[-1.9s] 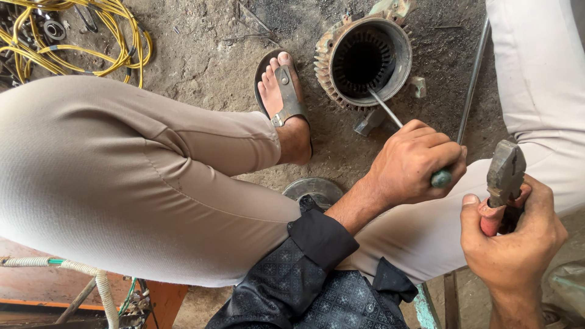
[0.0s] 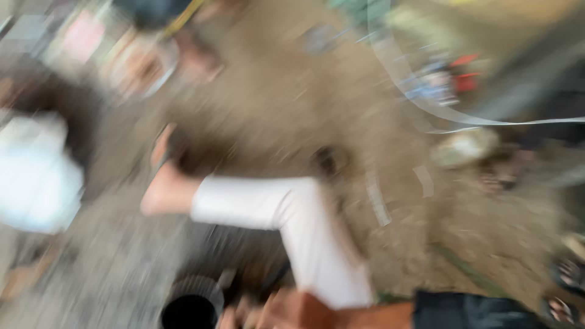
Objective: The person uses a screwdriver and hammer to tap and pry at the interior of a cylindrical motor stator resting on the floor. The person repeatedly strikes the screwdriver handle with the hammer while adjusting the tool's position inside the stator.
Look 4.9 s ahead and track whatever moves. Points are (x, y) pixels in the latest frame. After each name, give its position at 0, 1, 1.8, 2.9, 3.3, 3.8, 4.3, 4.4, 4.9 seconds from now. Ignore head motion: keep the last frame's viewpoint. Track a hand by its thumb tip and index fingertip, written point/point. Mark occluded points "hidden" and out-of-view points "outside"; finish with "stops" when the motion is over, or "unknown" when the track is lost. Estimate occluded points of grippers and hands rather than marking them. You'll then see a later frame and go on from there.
green-handled screwdriver: hidden (236, 307) (238, 303) (237, 306) (219, 304) (230, 283) (233, 291) stops
red-handled pliers: hidden (296, 275) (300, 240) (299, 250) (280, 248) (297, 231) (313, 214) (306, 222) (302, 225)
left hand: (258, 300)/(236, 290) (259, 285)/(250, 285) (261, 277)/(258, 281) (258, 278)/(258, 287) (229, 274)/(236, 285) (246, 259)/(247, 261) (251, 265)/(251, 271) stops
right hand: (227, 297)/(213, 280) (296, 283)/(283, 262) (302, 259)/(294, 241) (300, 270)/(289, 249) (291, 262)/(284, 249) (307, 222)/(313, 221) (307, 225)/(320, 226) (299, 232)/(314, 235) (299, 234)/(308, 238)

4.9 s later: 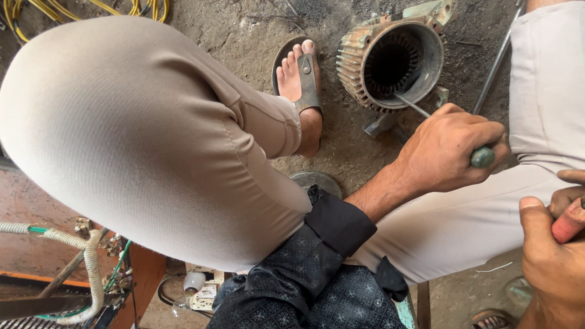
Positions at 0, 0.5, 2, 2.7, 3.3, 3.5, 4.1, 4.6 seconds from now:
green-handled screwdriver: (441, 127) (441, 128) (437, 118) (446, 124) (441, 131) (440, 131) (431, 114) (444, 134)
red-handled pliers: (571, 219) (573, 216) (497, 173) (554, 228) (573, 219) (567, 218) (469, 183) (551, 206)
left hand: (501, 153)/(484, 154) (503, 154)/(487, 153) (491, 155)/(497, 141) (499, 163)/(500, 154) (501, 156)/(487, 155) (501, 154)/(488, 153) (478, 163)/(484, 147) (503, 172)/(500, 162)
right hand: (534, 205)/(554, 230) (534, 207)/(550, 234) (500, 187)/(520, 182) (533, 212)/(541, 231) (522, 203)/(555, 217) (518, 205)/(542, 222) (483, 204)/(506, 203) (511, 200)/(526, 214)

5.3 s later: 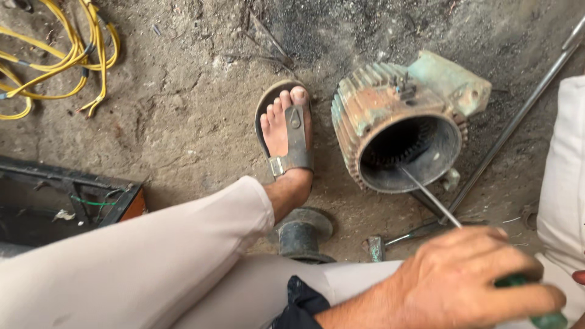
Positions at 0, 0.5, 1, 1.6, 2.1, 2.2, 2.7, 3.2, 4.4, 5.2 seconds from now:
green-handled screwdriver: (471, 239) (472, 242) (455, 234) (451, 217) (467, 265) (455, 257) (430, 249) (422, 247) (419, 235) (422, 244)
red-handled pliers: (580, 277) outside outside (581, 313) outside outside outside outside (477, 317) (523, 304)
left hand: (509, 308)/(536, 302) (513, 317)/(532, 313) (481, 279)/(513, 282) (474, 249)/(509, 240) (471, 314)/(513, 316) (468, 318)/(509, 319) (472, 299)/(473, 287) (473, 302)/(453, 283) (466, 275)/(440, 260) (473, 289)/(449, 273)
right hand: (554, 248)/(559, 256) (568, 247)/(563, 258) (572, 280)/(570, 306) (506, 282)/(549, 283) (532, 303)/(552, 317) (544, 321)/(569, 322) (535, 323)/(573, 307) (531, 320)/(562, 327) (449, 295)/(475, 297) (475, 297)/(504, 306)

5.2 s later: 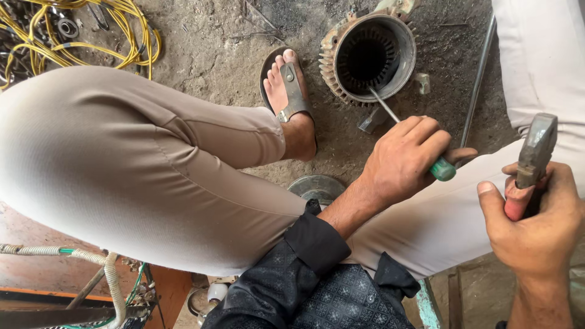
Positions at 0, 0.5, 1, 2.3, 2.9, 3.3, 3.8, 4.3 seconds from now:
green-handled screwdriver: (409, 132) (413, 121) (406, 127) (405, 131) (402, 129) (403, 129) (407, 129) (401, 132)
red-handled pliers: (528, 175) (546, 171) (511, 196) (481, 190) (448, 188) (446, 190) (498, 183) (487, 182)
left hand: (466, 159)/(439, 149) (474, 139)/(444, 130) (469, 149)/(438, 144) (460, 158)/(440, 148) (455, 160)/(433, 152) (455, 160)/(436, 151) (466, 157)/(438, 152) (455, 158)/(430, 151)
right hand: (483, 186)/(512, 184) (497, 182)/(528, 187) (483, 193)/(515, 193) (457, 190)/(485, 183) (450, 195)/(473, 186) (446, 197)/(468, 192) (467, 189)/(495, 187) (457, 186)/(484, 183)

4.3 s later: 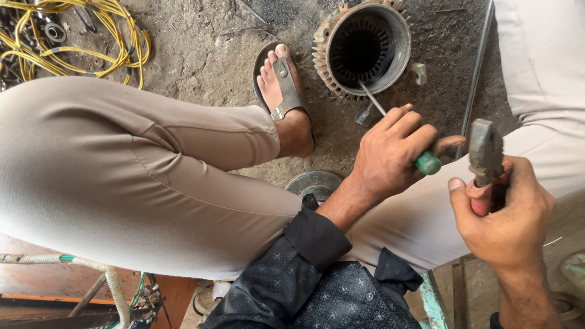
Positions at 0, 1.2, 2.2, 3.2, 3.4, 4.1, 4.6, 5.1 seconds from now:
green-handled screwdriver: (396, 125) (398, 118) (396, 109) (402, 114) (409, 98) (427, 100) (426, 92) (402, 80)
red-handled pliers: (485, 173) (495, 181) (476, 166) (501, 159) (530, 154) (545, 171) (559, 158) (501, 106)
left hand: (452, 150)/(425, 144) (452, 146)/(430, 138) (442, 134)/(428, 121) (467, 133)/(436, 131) (473, 114)/(447, 110) (485, 114)/(471, 96) (505, 98)/(467, 95) (468, 84)/(446, 76)
right hand: (455, 179)/(483, 174) (450, 184)/(477, 183) (443, 170)/(470, 170) (453, 167)/(481, 165) (471, 158)/(502, 154) (512, 150)/(532, 168) (521, 144)/(537, 146) (499, 132)/(518, 118)

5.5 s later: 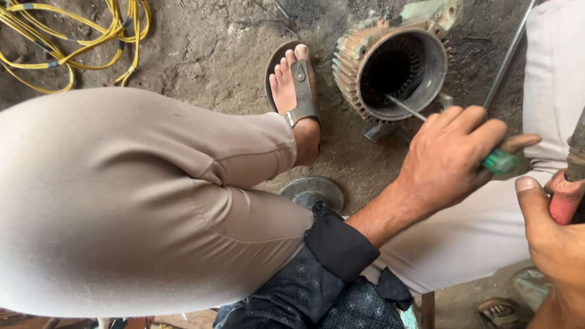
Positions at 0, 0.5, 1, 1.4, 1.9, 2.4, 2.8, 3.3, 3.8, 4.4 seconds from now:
green-handled screwdriver: (446, 131) (442, 126) (446, 126) (448, 125) (443, 126) (441, 132) (429, 142) (420, 140) (426, 146) (412, 146)
red-handled pliers: (573, 178) (573, 180) (563, 170) (557, 179) (535, 175) (545, 219) (488, 199) (503, 220) (537, 216) (461, 222)
left hand: (524, 156)/(487, 147) (514, 153)/(484, 141) (521, 145)/(484, 141) (525, 143)/(494, 133) (521, 155)/(499, 132) (518, 152)/(484, 146) (495, 174)/(480, 162) (478, 166)/(448, 161) (488, 173)/(461, 166) (467, 168)/(433, 164)
right hand: (530, 199)/(544, 212) (529, 192)/(547, 202) (517, 185)/(536, 200) (507, 187)/(540, 164) (506, 191)/(541, 173) (489, 207)/(522, 198) (476, 209)/(502, 203) (466, 212)/(496, 213) (485, 215)/(518, 214) (443, 216)/(475, 208)

